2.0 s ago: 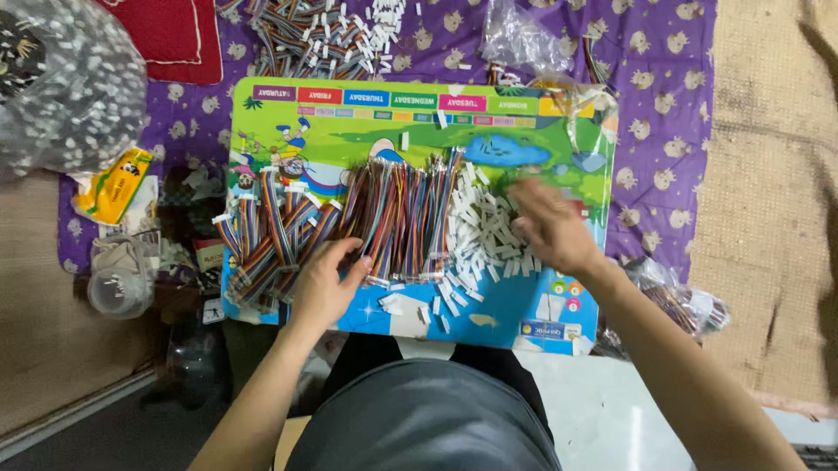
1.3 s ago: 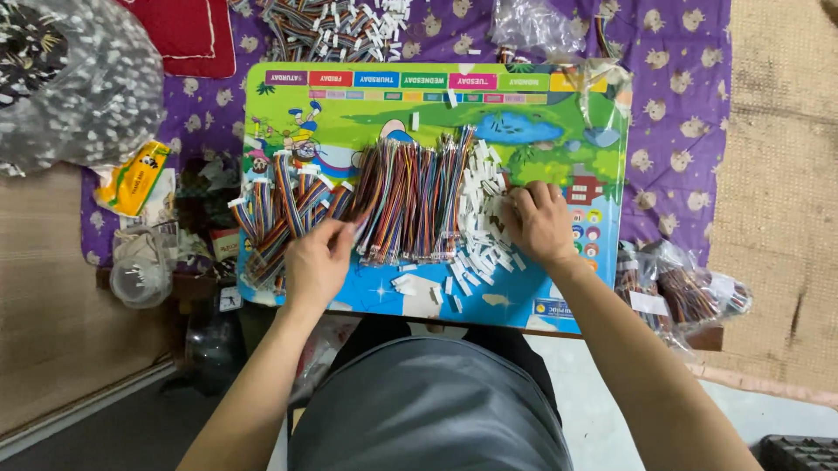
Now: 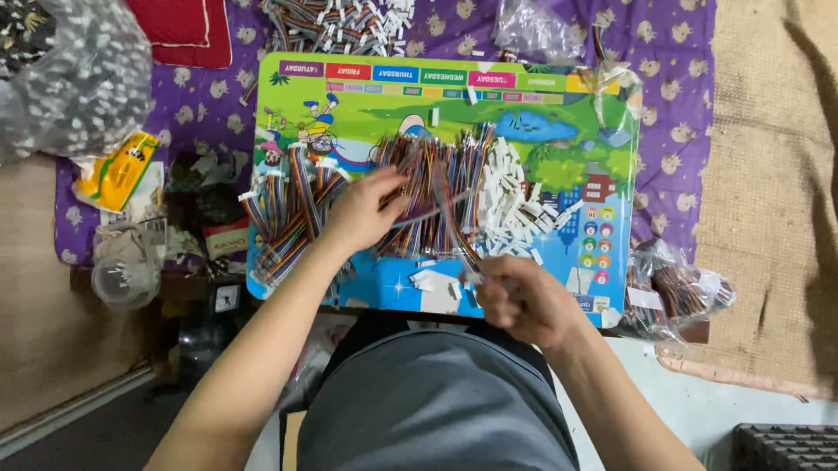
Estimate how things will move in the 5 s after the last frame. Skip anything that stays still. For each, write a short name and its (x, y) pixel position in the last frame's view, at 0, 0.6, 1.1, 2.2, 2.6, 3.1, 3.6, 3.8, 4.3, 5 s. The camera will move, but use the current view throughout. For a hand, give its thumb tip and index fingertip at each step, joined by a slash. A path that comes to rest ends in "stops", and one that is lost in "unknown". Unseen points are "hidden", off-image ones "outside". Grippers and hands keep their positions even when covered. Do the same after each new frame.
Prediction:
multicolored ribbon cable: (453, 229) (500, 230) (484, 242) (452, 231) (450, 304) (448, 324) (444, 328) (452, 284) (445, 285) (413, 318)
multicolored ribbon cable: (422, 215) (427, 217) (415, 239) stops
left hand: (412, 196)/(406, 182) (432, 246)/(432, 225) (477, 245)/(491, 251) (474, 231)/(484, 245) (494, 265)/(493, 279) (495, 293)/(495, 310) (492, 296)/(491, 307) (488, 273)/(483, 293) (475, 275)/(479, 295) (460, 305)/(461, 315)
right hand: (482, 262)/(492, 278) (523, 268)/(527, 289) (495, 270)/(489, 312) (452, 327)/(460, 351) (513, 260)/(508, 298) (487, 254)/(479, 278) (496, 254)/(499, 303) (487, 240)/(475, 257) (475, 248)/(462, 255) (472, 287)/(465, 261)

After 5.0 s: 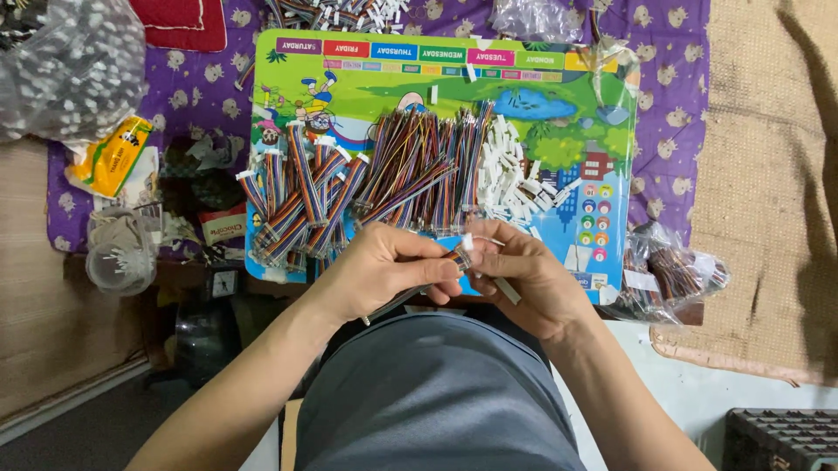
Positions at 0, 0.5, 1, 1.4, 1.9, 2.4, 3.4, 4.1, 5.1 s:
multicolored ribbon cable: (412, 288) (394, 290) (387, 289) (386, 283) (378, 279) (385, 269) (386, 249) stops
small white plastic connector: (467, 243) (465, 264) (470, 266) (469, 264) (465, 262) (466, 260) (460, 247) (467, 250) (459, 248)
left hand: (460, 272)/(460, 282) (456, 284)/(455, 291) (452, 286)/(450, 292) (449, 280)/(450, 287) (444, 283)/(447, 285) (440, 273)/(441, 279) (442, 250)/(448, 269) (448, 235)/(444, 249) (434, 239)/(438, 258)
right hand: (470, 258)/(463, 234) (472, 271)/(460, 261) (478, 275)/(466, 253) (477, 273)/(463, 248) (473, 274)/(465, 256) (470, 268)/(465, 259) (459, 251)/(457, 248) stops

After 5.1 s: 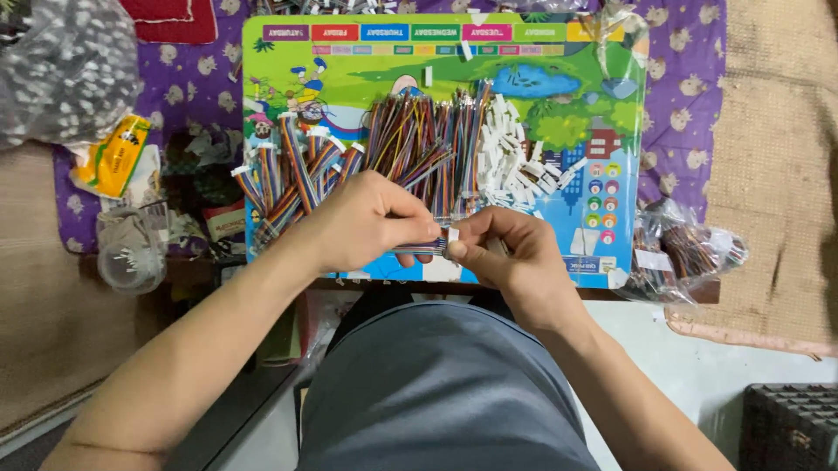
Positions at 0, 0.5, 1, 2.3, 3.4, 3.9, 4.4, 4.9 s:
multicolored ribbon cable: (380, 246) (377, 244) (380, 236) (376, 250) (310, 203) (309, 192) stops
multicolored ribbon cable: (409, 177) (409, 177) (409, 177) (409, 177) (409, 177) (426, 159) (455, 198) (471, 200)
small white plastic connector: (453, 241) (455, 246) (456, 234) (448, 243) (352, 154) stops
left hand: (426, 232)/(432, 252) (428, 242)/(429, 265) (425, 240)/(421, 256) (424, 224)/(420, 241) (359, 184)/(345, 171) (404, 180)/(397, 202) (450, 186)/(446, 178) (464, 208)/(494, 198)
right hand: (455, 248)/(457, 241) (452, 252)/(455, 248) (455, 239)/(456, 234) (450, 250)/(450, 243) (478, 200)/(468, 217) (427, 202)/(401, 217) (452, 251)/(474, 271) (484, 253)/(485, 278)

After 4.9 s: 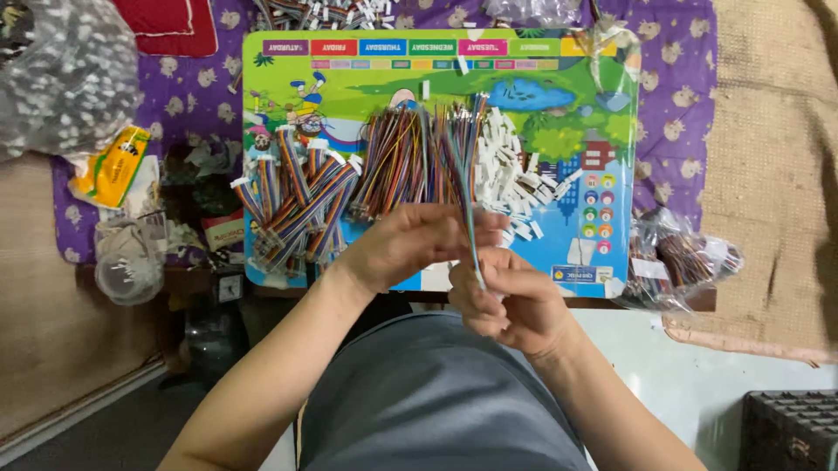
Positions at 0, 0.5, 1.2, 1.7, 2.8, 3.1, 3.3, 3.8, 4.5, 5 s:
multicolored ribbon cable: (469, 216) (475, 154) (435, 190) (448, 274) (440, 271) (413, 271) (403, 281) (408, 292) (376, 287) (375, 285)
small white plastic connector: hidden hidden hidden hidden hidden (503, 247) (482, 231) (465, 239) (475, 253) (474, 257)
left hand: (462, 223)/(491, 212) (474, 242)/(468, 263) (432, 139)/(453, 151) (490, 240)/(498, 246) (495, 224)/(497, 243) (467, 222)/(467, 241) (465, 252)/(466, 267) (465, 264)/(465, 275) (456, 273)/(454, 281) (448, 273)/(454, 282)
right hand: (481, 267)/(483, 291) (467, 253)/(466, 275) (453, 285)/(456, 310) (488, 203)/(510, 252) (499, 195)/(490, 214) (508, 234)/(482, 211) (493, 223)/(481, 216) (476, 229)/(472, 212) (485, 262)/(472, 248) (486, 267)/(476, 250)

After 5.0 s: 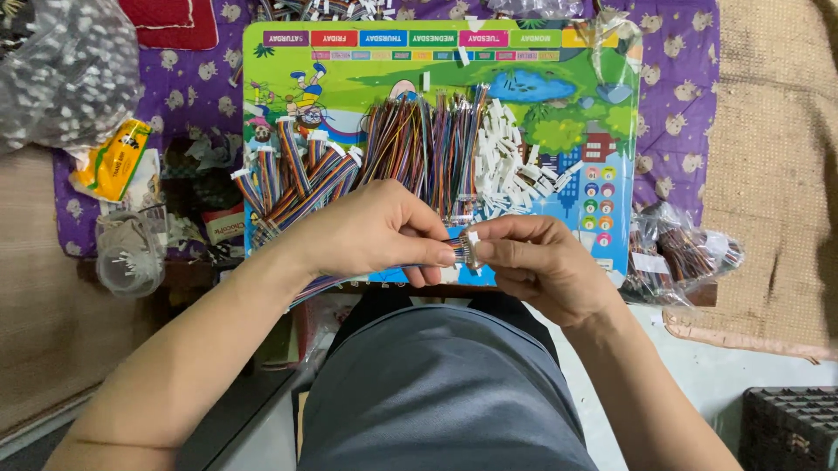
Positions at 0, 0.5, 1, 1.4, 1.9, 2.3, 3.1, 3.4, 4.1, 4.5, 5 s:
multicolored ribbon cable: (373, 268) (370, 268) (369, 267) (372, 258) (371, 261) (372, 258) (374, 245) (372, 242) (371, 238) (365, 237) (372, 234)
small white plastic connector: (473, 245) (470, 246) (469, 245) (465, 237) (460, 240) (458, 240) (459, 238) (457, 236) (454, 233) (454, 234) (460, 226)
left hand: (447, 259)/(453, 268) (446, 263)/(456, 264) (443, 254)/(452, 260) (447, 245)/(452, 255) (436, 247)/(444, 264) (437, 235)/(447, 246) (437, 216)/(425, 236) (440, 219)/(436, 230) (441, 221)/(441, 234) (437, 226)/(432, 247) (437, 224)/(437, 236)
right hand: (485, 255)/(475, 237) (481, 256)/(470, 240) (474, 247)/(469, 238) (462, 240)/(465, 234) (460, 243)/(460, 238) (458, 244)/(457, 239) (462, 244)/(462, 234) (456, 243)/(455, 235) (452, 237)/(455, 233) (449, 238)/(454, 235) (457, 230)/(458, 225)

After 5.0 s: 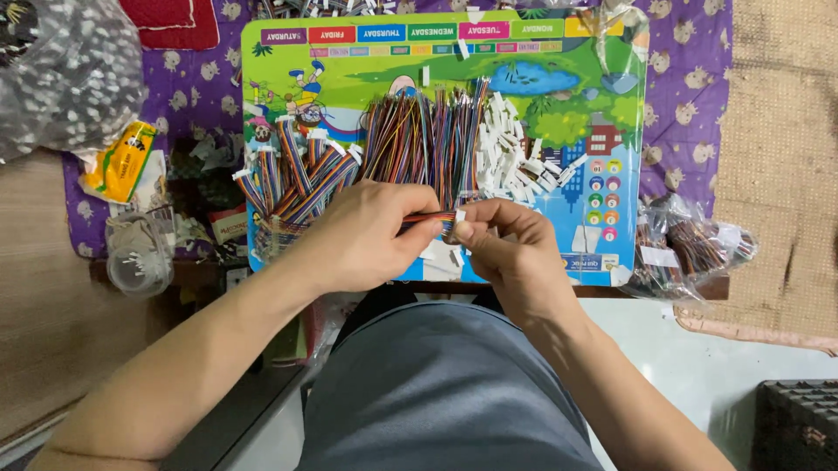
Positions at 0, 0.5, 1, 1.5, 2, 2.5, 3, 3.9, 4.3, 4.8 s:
multicolored ribbon cable: (369, 232) (380, 236) (377, 229) (377, 227) (375, 223) (375, 227) (325, 202) stops
multicolored ribbon cable: hidden hidden hidden hidden hidden hidden hidden hidden (428, 156) (472, 134)
small white plastic connector: (460, 222) (468, 218) (470, 215) (470, 213) (467, 211) (465, 211) (351, 150) stops
left hand: (433, 222)/(434, 233) (446, 236)/(452, 213) (438, 238)/(421, 247) (441, 233)/(427, 241) (434, 234)/(419, 240) (441, 229)/(431, 236) (325, 164)/(330, 166) (427, 194)/(420, 196) (427, 189)/(418, 195) (452, 210)/(450, 227)
right hand: (455, 227)/(456, 222) (475, 219)/(477, 225) (474, 219)/(473, 221) (475, 218)/(471, 214) (471, 216)/(471, 211) (469, 217)/(468, 212) (510, 188)/(498, 189) (466, 197)/(455, 202) (466, 183)/(453, 202) (449, 227)/(471, 248)

